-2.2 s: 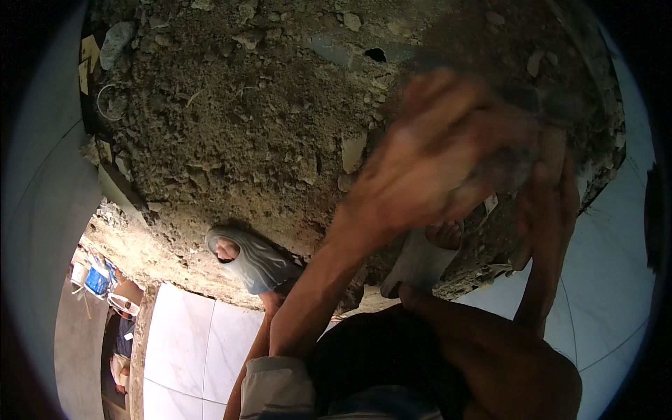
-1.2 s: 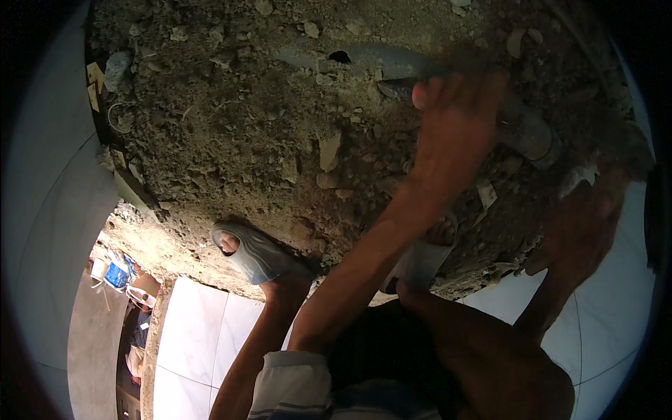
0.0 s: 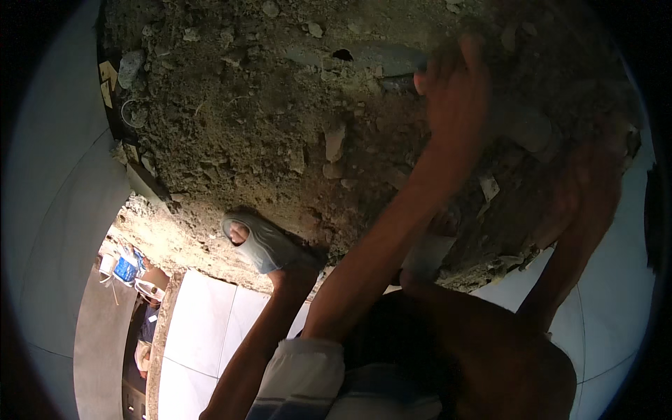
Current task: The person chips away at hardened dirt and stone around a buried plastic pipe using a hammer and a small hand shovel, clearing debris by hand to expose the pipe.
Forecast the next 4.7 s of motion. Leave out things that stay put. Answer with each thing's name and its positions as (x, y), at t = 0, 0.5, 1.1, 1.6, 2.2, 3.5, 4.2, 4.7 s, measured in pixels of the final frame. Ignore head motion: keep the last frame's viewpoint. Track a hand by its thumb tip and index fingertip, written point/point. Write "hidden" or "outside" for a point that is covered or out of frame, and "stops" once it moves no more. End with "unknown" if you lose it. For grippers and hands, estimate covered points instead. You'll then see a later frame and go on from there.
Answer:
claw hammer with wooden handle: (601, 157) (550, 131) (580, 173) (566, 184) (598, 215) (554, 161) (585, 212) (597, 225)
red-handled chisel-like hand shovel: (423, 81) (421, 84) (430, 177) (249, 150) (462, 117) (447, 101) (374, 26) (509, 84)
left hand: (473, 71)/(465, 45) (462, 68)/(449, 41) (409, 145)/(400, 107) (296, 126)/(277, 101) (506, 132)/(517, 119) (497, 98)/(491, 67) (421, 61)/(448, 42) (541, 130)/(570, 128)
right hand: (552, 150)/(562, 142) (562, 123)/(556, 127) (567, 157)/(577, 151) (562, 195)/(555, 169) (588, 221)/(586, 196) (577, 183)/(561, 165) (570, 208)/(557, 192) (588, 227)/(580, 209)

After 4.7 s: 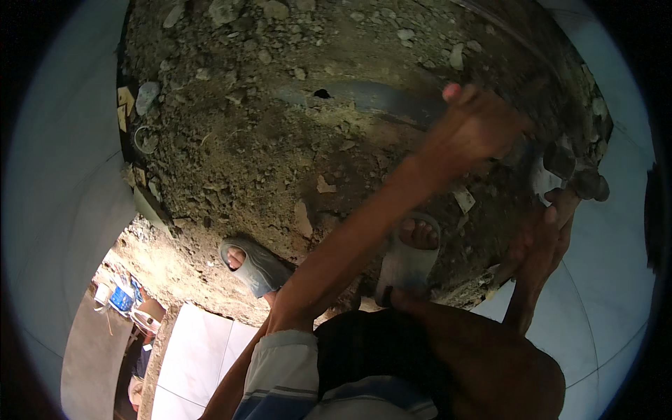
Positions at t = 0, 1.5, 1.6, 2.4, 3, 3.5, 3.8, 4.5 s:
claw hammer with wooden handle: (565, 199) (593, 149) (605, 157) (550, 261) (470, 190) (524, 250) (580, 259) (634, 171)
red-handled chisel-like hand shovel: (457, 97) (428, 60) (432, 59) (427, 143) (422, 140) (431, 132) (498, 120) (454, 61)
left hand: (492, 130)/(517, 120) (468, 78)/(475, 44) (474, 78)/(482, 41) (450, 122)/(451, 110) (435, 131)/(440, 117) (442, 120)/(448, 101) (519, 133)/(532, 125) (469, 72)/(477, 42)
right hand: (554, 202)/(547, 192) (564, 142)/(547, 139) (559, 153)/(542, 147) (497, 227)/(512, 201) (451, 217)/(462, 197) (496, 220)/(505, 200) (556, 255)/(548, 218) (628, 183)/(622, 161)

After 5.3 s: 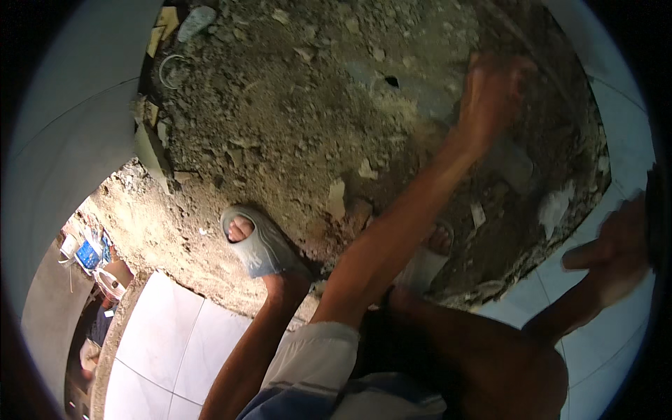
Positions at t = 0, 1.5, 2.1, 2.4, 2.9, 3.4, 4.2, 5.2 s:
claw hammer with wooden handle: (622, 239) (577, 155) (591, 203) (625, 207) (634, 254) (632, 233) (635, 223) (585, 109)
red-handled chisel-like hand shovel: (509, 82) (500, 68) (521, 117) (511, 90) (513, 74) (513, 82) (511, 83) (500, 80)
left hand: (515, 94)/(529, 78) (507, 65)/(512, 59) (531, 132)/(550, 119) (508, 96)/(525, 84) (511, 84)/(529, 72) (511, 80)/(525, 68) (504, 79)/(518, 67) (502, 76)/(508, 64)
right hand: (626, 196)/(621, 178) (571, 147)/(559, 156) (586, 199)/(570, 199) (614, 235)/(610, 217) (621, 191)/(614, 179) (616, 191)/(621, 182) (636, 173)/(626, 154) (574, 134)/(575, 131)

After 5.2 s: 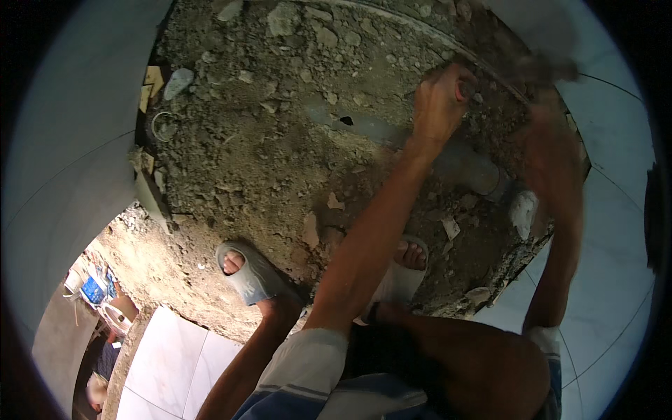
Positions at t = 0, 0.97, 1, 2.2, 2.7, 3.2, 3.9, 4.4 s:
claw hammer with wooden handle: (546, 100) (562, 147) (539, 119) (551, 168) (519, 178) (520, 167) (592, 216) (592, 172)
red-handled chisel-like hand shovel: (461, 90) (459, 92) (463, 94) hidden (353, 223) (433, 145) (437, 72) (435, 51)
left hand: (463, 85)/(466, 73) (467, 97)/(471, 74) (469, 97)/(473, 75) (439, 178)/(446, 148) (390, 224)/(404, 210) (442, 156)/(454, 145) (443, 66)/(442, 52) (434, 51)/(429, 31)
right hand: (536, 129)/(540, 125) (528, 129)/(534, 121) (521, 124)/(528, 117) (533, 166)/(532, 168) (496, 181)/(500, 178) (509, 173)/(508, 166) (610, 186)/(605, 169) (580, 134)/(587, 111)

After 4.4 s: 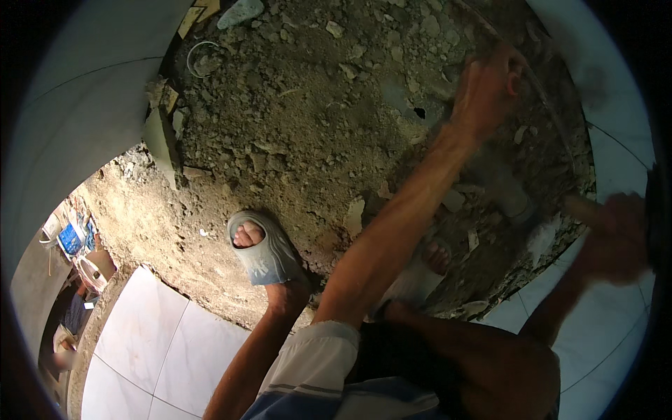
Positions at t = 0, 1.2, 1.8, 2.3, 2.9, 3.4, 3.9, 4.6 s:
claw hammer with wooden handle: (609, 220) (629, 241) (548, 112) (583, 117) (609, 220) (544, 117) (555, 166) (612, 182)
red-handled chisel-like hand shovel: (511, 80) (505, 72) (494, 82) (492, 76) (492, 76) (501, 72) (415, 57) (500, 85)
left hand: (509, 79)/(514, 62) (500, 70)/(504, 48) (495, 70)/(499, 49) (492, 75)/(497, 53) (501, 77)/(500, 47) (501, 81)/(496, 46) (440, 34)/(426, 25) (512, 99)/(515, 75)
right hand: (608, 189)/(615, 172) (638, 205)/(643, 183) (554, 139)/(553, 141) (580, 139)/(566, 143) (560, 167)/(559, 161) (522, 130)/(532, 124) (543, 169)/(536, 160) (566, 176)/(570, 171)

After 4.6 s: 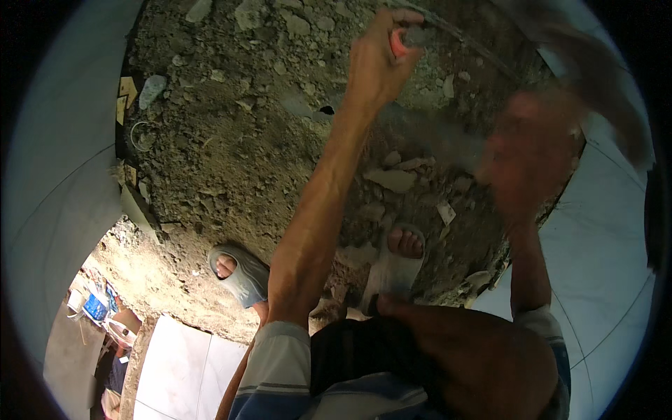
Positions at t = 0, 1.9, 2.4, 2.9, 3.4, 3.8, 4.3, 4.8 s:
claw hammer with wooden handle: (578, 94) (618, 124) (467, 56) (579, 49) (558, 141) (531, 95) (471, 44) (503, 93)
red-handled chisel-like hand shovel: (401, 42) (423, 41) (402, 47) (415, 38) (416, 43) (409, 29) (416, 21) (249, 83)
left hand: (422, 51)/(412, 23) (431, 47)/(415, 12) (425, 50)/(409, 16) (429, 47)/(413, 14) (423, 47)/(406, 11) (419, 39)/(398, 17) (424, 31)/(398, 12) (274, 64)/(274, 56)
right hand: (506, 112)/(518, 103) (544, 97)/(546, 83) (492, 94)/(496, 78) (552, 77)/(538, 72) (488, 101)/(493, 85) (486, 92)/(498, 85) (465, 64)/(479, 54) (486, 101)/(488, 101)

